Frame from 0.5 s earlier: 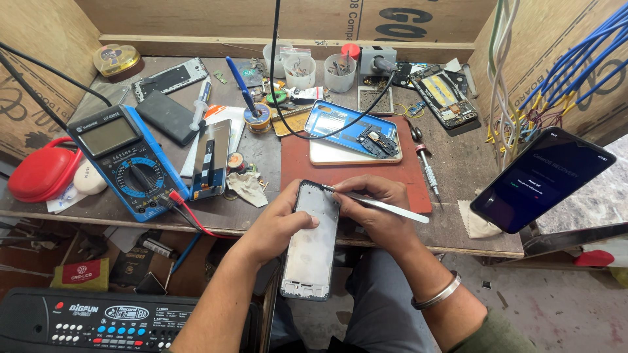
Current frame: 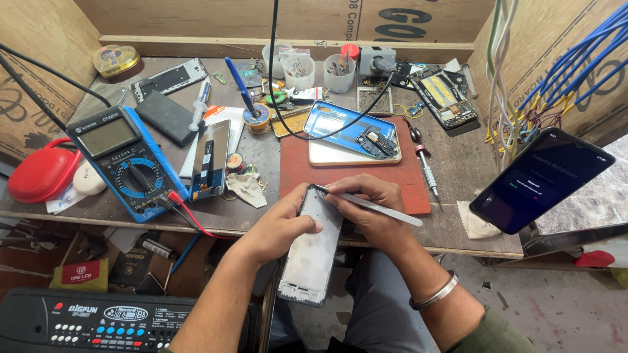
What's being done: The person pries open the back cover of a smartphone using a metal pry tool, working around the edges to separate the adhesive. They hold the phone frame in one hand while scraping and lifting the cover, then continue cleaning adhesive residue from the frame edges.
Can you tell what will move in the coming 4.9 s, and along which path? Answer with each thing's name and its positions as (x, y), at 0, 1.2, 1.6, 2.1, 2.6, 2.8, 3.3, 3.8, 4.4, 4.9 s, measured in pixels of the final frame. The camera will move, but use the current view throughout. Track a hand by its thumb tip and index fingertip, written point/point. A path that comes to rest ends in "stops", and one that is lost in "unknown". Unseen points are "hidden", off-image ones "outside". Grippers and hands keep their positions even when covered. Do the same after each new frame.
smartphone frame with grey inner plate: (311, 245) (304, 241) (305, 248) (309, 254) (315, 242) (316, 241) (379, 307) (299, 282) (285, 229) (299, 193)
slim metal pry tool: (376, 207) (416, 203) (398, 205) (380, 215) (408, 225) (431, 237) (509, 290) (488, 304) (457, 283) (483, 299)
left hand: (318, 224)/(328, 200) (309, 218)/(323, 201) (313, 225)/(325, 200) (315, 237)/(324, 204) (249, 201)/(300, 187) (196, 291)/(280, 210) outside/(282, 228) outside/(265, 210) (304, 249)/(313, 188) (308, 204)/(319, 206)
right hand: (332, 200)/(332, 192) (409, 171)/(381, 171) (377, 177)/(367, 171) (341, 215)/(341, 197) (366, 216)/(383, 203) (383, 223)/(404, 208) (472, 333)/(505, 305) (434, 288)/(437, 259) (465, 254)/(420, 248) (452, 263)/(426, 251)

